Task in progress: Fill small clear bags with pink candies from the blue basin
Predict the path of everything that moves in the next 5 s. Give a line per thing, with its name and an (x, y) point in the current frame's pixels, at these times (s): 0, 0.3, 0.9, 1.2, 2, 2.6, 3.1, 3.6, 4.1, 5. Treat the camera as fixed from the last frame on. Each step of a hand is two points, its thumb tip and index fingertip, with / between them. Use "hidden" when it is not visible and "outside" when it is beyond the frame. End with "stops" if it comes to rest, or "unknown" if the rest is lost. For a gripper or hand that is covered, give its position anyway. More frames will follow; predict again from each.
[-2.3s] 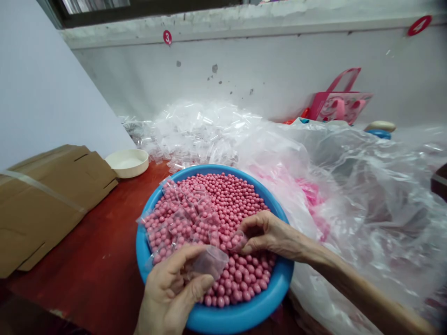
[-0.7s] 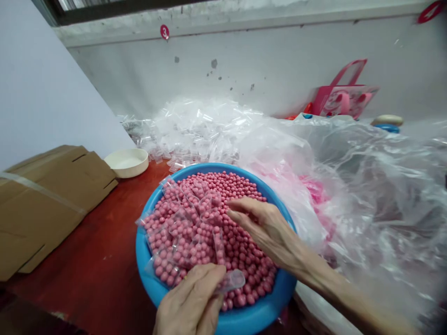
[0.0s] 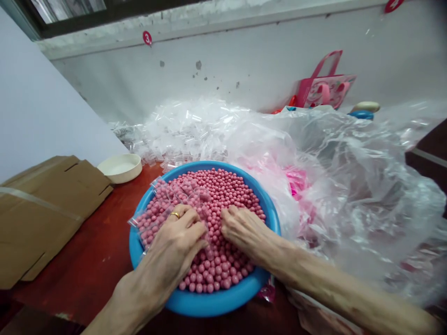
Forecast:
left hand: (204, 234)/(207, 240) (192, 248)/(202, 253) (193, 242)/(198, 246) (194, 240)/(199, 243) (193, 240)/(199, 244) (192, 239)/(201, 243) (192, 239)/(200, 244) (193, 240)/(201, 244) (191, 241)/(197, 239) (190, 241)/(194, 241)

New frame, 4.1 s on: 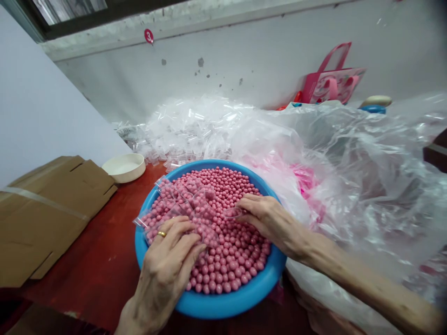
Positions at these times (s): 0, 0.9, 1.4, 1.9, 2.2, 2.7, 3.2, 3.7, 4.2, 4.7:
small clear bag: (231, 214) (226, 218) (217, 218) (214, 220) stops
beige cloth: (323, 315) (323, 315) (323, 315) (323, 315) (305, 270) (389, 294) outside outside stops
magenta foil packet: (277, 289) (277, 289) (277, 289) (277, 289) (277, 289) (277, 289) (277, 289) (277, 289) (277, 289) outside
large translucent plastic bag: (342, 194) (342, 194) (342, 194) (342, 194) (338, 192) (350, 189) (360, 208) stops
right hand: (236, 217)/(239, 223) (225, 222)/(232, 228) (224, 226)/(222, 225) (345, 322)/(331, 289) (382, 333)/(367, 298) (372, 293)/(352, 289) outside (313, 296)/(306, 299) (281, 279)/(285, 285) outside

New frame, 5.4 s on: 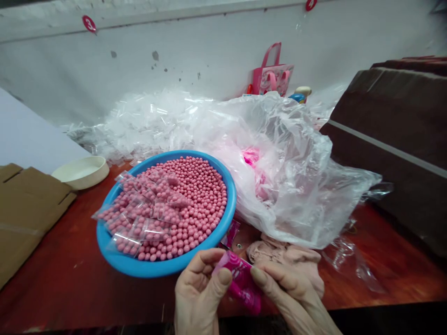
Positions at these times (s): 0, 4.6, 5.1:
magenta foil packet: (240, 281) (170, 249) (234, 253)
right hand: (249, 267)/(252, 295) (186, 244)/(180, 251) (247, 244)/(240, 246)

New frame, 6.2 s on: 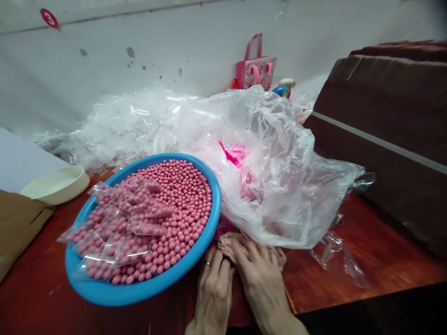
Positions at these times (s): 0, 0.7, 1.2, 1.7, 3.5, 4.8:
beige cloth: (258, 251) (253, 263) stops
bunch of bright pink plastic pieces: hidden hidden (231, 152) (233, 161) (186, 196) (175, 187)
left hand: (223, 266)/(232, 255) (257, 227)/(268, 216) (243, 145)/(236, 143) (231, 144)/(227, 146) (167, 179)/(171, 173) (155, 244)/(150, 219)
right hand: (247, 255)/(237, 240) (233, 161)/(231, 167) (250, 179)/(239, 177) (243, 171)/(238, 156) (192, 168)/(185, 166) (129, 244)/(134, 223)

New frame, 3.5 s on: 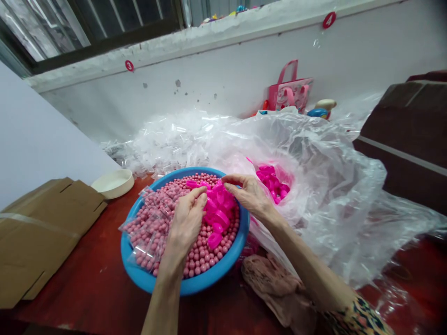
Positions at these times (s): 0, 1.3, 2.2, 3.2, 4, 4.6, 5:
bunch of bright pink plastic pieces: (217, 208) (211, 202) stops
small clear bag of pink candies: hidden (185, 239) (183, 243) (185, 247) (186, 255) (186, 255) (192, 254)
bright pink plastic piece: hidden hidden (213, 228) (187, 230) (188, 239) (190, 240) (200, 243)
left hand: (206, 192)/(208, 187) (197, 248)/(192, 225) (190, 247)/(187, 239) (192, 246)/(193, 235) (193, 251)/(199, 242) (193, 253)/(197, 244) (192, 245)/(204, 247)
right hand: (226, 184)/(219, 181) (182, 242)/(183, 226) (207, 228)/(205, 236) (189, 229)/(183, 224) (199, 243)/(176, 236) (200, 248)/(179, 241) (205, 243)/(194, 249)

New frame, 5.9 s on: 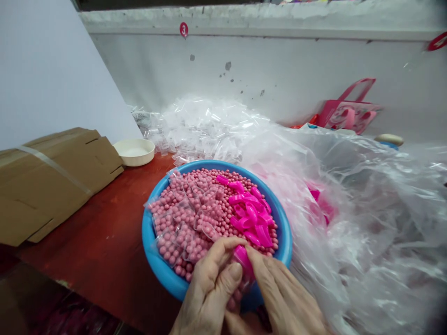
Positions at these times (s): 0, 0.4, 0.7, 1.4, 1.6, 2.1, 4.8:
small clear bag of pink candies: (236, 281) (237, 279) (241, 279) (243, 295) (241, 292) (242, 274) hidden
bright pink plastic piece: (242, 258) (244, 256) (262, 276) (251, 274) (246, 269) (249, 255) hidden
left hand: (241, 260)/(245, 243) (240, 256)/(243, 238) (255, 277)/(253, 244) (245, 268)/(249, 239) (245, 265)/(247, 238) (238, 253)/(232, 222) (278, 283)/(283, 277)
right hand: (238, 285)/(250, 244) (241, 295)/(260, 237) (280, 262)/(271, 246) (253, 281)/(254, 244) (253, 279)/(247, 244) (237, 273)/(254, 232) (266, 309)/(262, 304)

